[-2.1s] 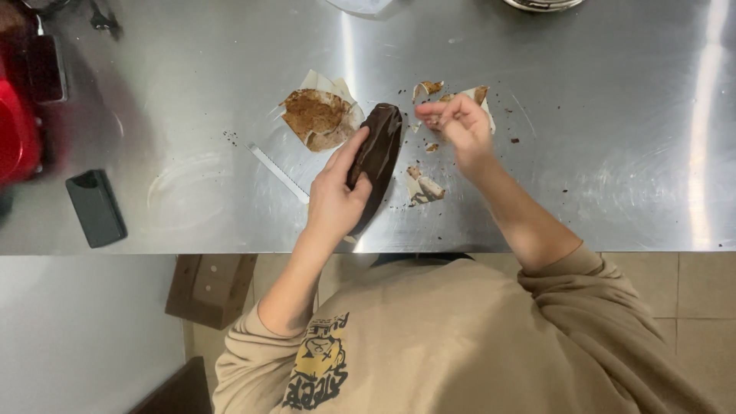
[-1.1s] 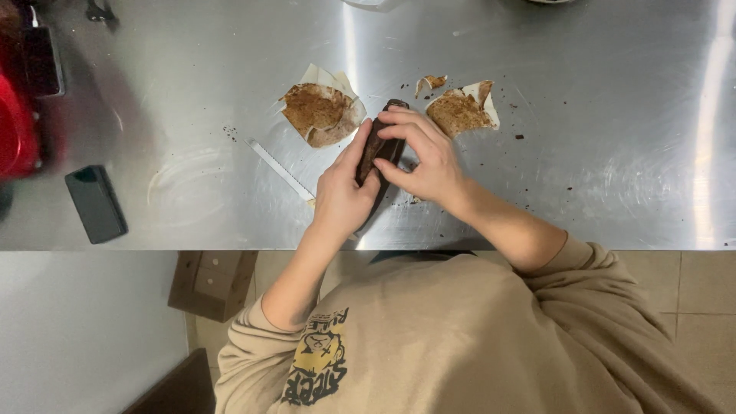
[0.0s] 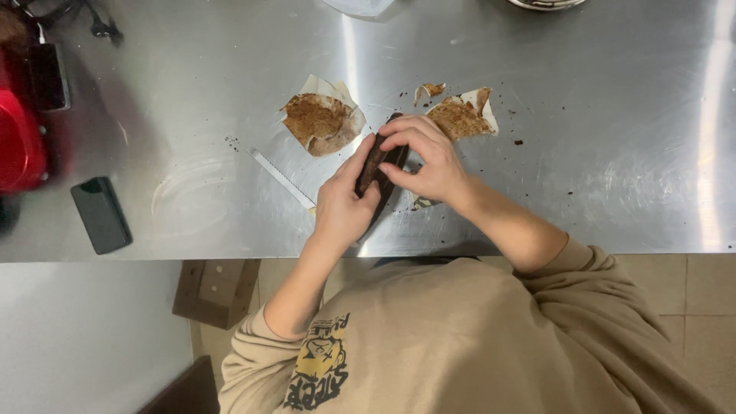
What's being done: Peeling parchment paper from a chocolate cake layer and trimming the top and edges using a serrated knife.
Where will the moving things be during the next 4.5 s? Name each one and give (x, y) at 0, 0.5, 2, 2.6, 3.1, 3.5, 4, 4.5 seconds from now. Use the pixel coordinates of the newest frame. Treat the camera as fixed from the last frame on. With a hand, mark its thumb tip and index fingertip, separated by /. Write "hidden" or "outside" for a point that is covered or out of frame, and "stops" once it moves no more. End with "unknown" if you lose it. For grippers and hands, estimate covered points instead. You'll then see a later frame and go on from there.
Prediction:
right hand: (385, 165)/(387, 145) (383, 159)/(384, 144) (441, 132)/(443, 129) (435, 130)/(434, 123) (410, 137)/(414, 130) (412, 137)/(414, 135) (420, 176)/(419, 171) (399, 147)/(404, 140)

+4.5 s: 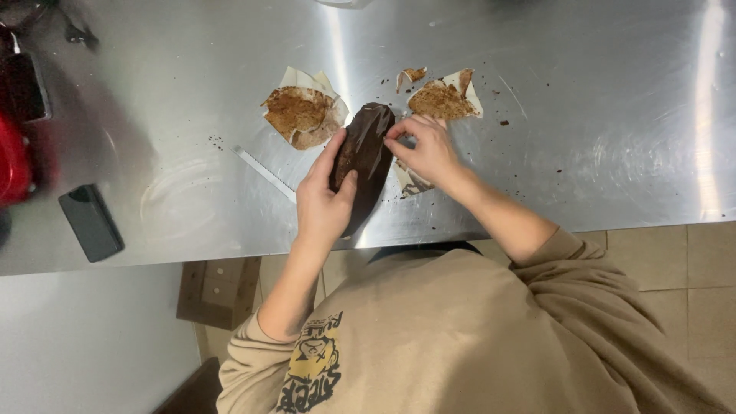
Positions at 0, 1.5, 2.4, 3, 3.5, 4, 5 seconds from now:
round chocolate cake layer: (365, 164) (359, 145) (365, 149) (360, 159) stops
serrated knife: (276, 182) (280, 190) (423, 181) (399, 170) (393, 166) (405, 167) (403, 117)
small narrow parchment scrap: hidden (374, 127) (369, 136) (362, 144) (362, 144) (362, 144) (339, 90)
translucent grey parchment patch: hidden (336, 100) (325, 118) (318, 124) stops
left hand: (353, 175)/(340, 130) (336, 147)/(309, 121) (333, 161)/(318, 135) (384, 171)/(359, 134) (388, 174)/(370, 137) (387, 175)/(372, 141) (338, 94)/(334, 92)
right hand: (387, 146)/(392, 138) (338, 246)/(331, 233) (502, 198)/(494, 191) (486, 175)/(476, 159) (478, 170)/(470, 155) (486, 175)/(472, 163) (506, 137)/(496, 116)

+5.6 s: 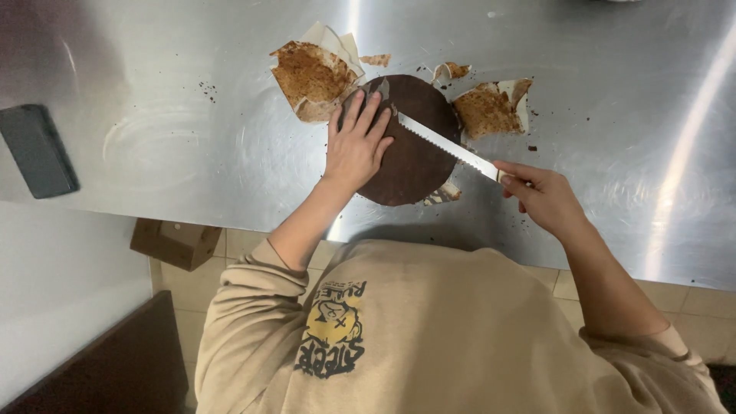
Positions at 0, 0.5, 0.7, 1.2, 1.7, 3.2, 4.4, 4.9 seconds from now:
serrated knife: (467, 156) (469, 150) (467, 147) (471, 152) (472, 150) (469, 171) (469, 163) (481, 142)
left hand: (389, 139)/(386, 110) (389, 138)/(388, 109) (389, 138)/(388, 109) (388, 138)/(386, 105) (395, 140)/(394, 113) (393, 134)/(391, 106) (392, 133)/(395, 116) (397, 115)/(392, 109)
right hand: (502, 179)/(495, 163) (505, 167)/(494, 153) (502, 164)/(492, 151) (505, 171)/(495, 158) (506, 169)/(496, 155) (500, 195)/(493, 178) (501, 182)/(492, 168) (515, 174)/(507, 157)

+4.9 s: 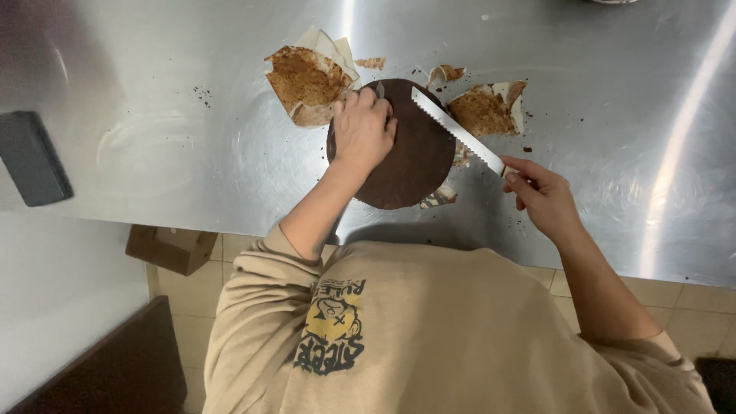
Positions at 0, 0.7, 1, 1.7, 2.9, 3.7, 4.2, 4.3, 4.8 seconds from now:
round chocolate cake layer: (397, 145) (397, 145) (397, 145) (397, 145) (394, 154) (392, 163) (395, 166) (401, 170) (399, 175)
serrated knife: (476, 146) (477, 149) (478, 145) (473, 149) (455, 155) (458, 154) (455, 152) (450, 154) (465, 167)
left hand: (394, 121)/(388, 115) (373, 116)/(369, 110) (371, 117)/(362, 107) (358, 106)/(357, 105) (370, 138)/(357, 91) (386, 160)/(382, 129) (386, 163)/(385, 132) (392, 166)/(392, 135) (396, 175)/(392, 150)
right hand: (510, 177)/(502, 161) (507, 177)/(499, 161) (509, 176)/(501, 159) (504, 178)/(497, 162) (468, 167)/(450, 143) (467, 163)/(462, 149) (463, 161)/(455, 148) (462, 162)/(453, 149) (476, 176)/(471, 161)

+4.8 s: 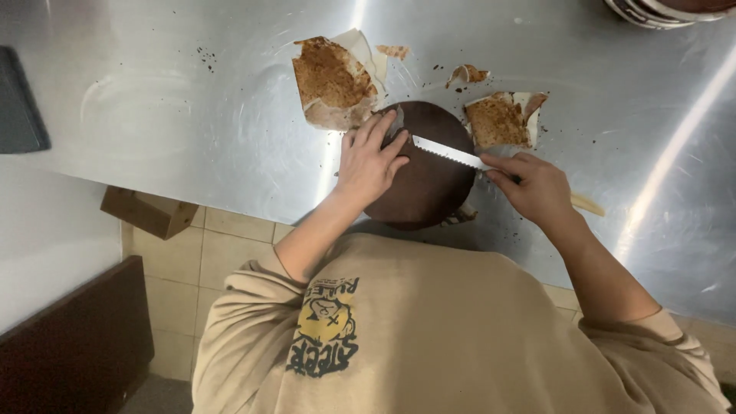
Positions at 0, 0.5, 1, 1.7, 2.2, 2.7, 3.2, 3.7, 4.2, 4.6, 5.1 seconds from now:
serrated knife: (478, 163) (473, 175) (479, 135) (465, 130) (469, 136) (472, 142) (483, 141) (481, 129) (476, 127) (482, 143) (486, 145)
translucent grey parchment patch: (397, 120) (397, 120) (397, 120) (397, 120) (397, 120) (397, 120) (397, 120) (397, 120) (395, 139) (401, 140) (376, 138)
left hand: (405, 163)/(405, 136) (409, 170)/(410, 138) (376, 103)/(411, 70) (393, 131)/(383, 93) (396, 135)/(386, 84) (397, 135)/(394, 87) (397, 135)/(400, 105) (397, 135)/(400, 107) (402, 133)/(404, 117) (400, 129)/(399, 125) (358, 124)/(355, 122)
right hand: (489, 174)/(485, 158) (478, 187)/(475, 167) (485, 141)/(482, 118) (466, 139)/(465, 120) (469, 144)/(467, 124) (479, 156)/(476, 137) (489, 151)/(484, 134) (488, 136)/(479, 122) (484, 136)/(475, 123) (486, 153)/(479, 136) (488, 157)/(485, 137)

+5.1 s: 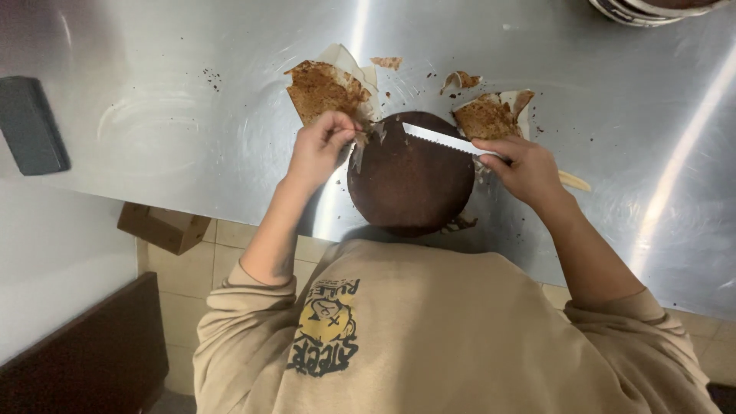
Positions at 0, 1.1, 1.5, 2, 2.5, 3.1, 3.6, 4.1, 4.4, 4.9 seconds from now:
serrated knife: (477, 149) (451, 164) (464, 164) (464, 165) (456, 157) (464, 167) (453, 176) (453, 178) (456, 163) (468, 147)
left hand: (352, 133)/(350, 132) (383, 147)/(376, 118) (381, 147)/(377, 124) (380, 150)/(378, 129) (377, 151)/(377, 130) (381, 157)/(380, 142) (375, 168)/(382, 141) (377, 167)/(383, 140) (366, 154)/(364, 123) (396, 137)/(374, 136)
right hand: (479, 161)/(476, 142) (449, 173)/(445, 155) (467, 174)/(462, 156) (465, 170)/(459, 156) (457, 165)/(451, 149) (469, 177)/(463, 161) (456, 183)/(450, 167) (452, 186)/(449, 167) (454, 171)/(452, 150) (475, 158)/(470, 138)

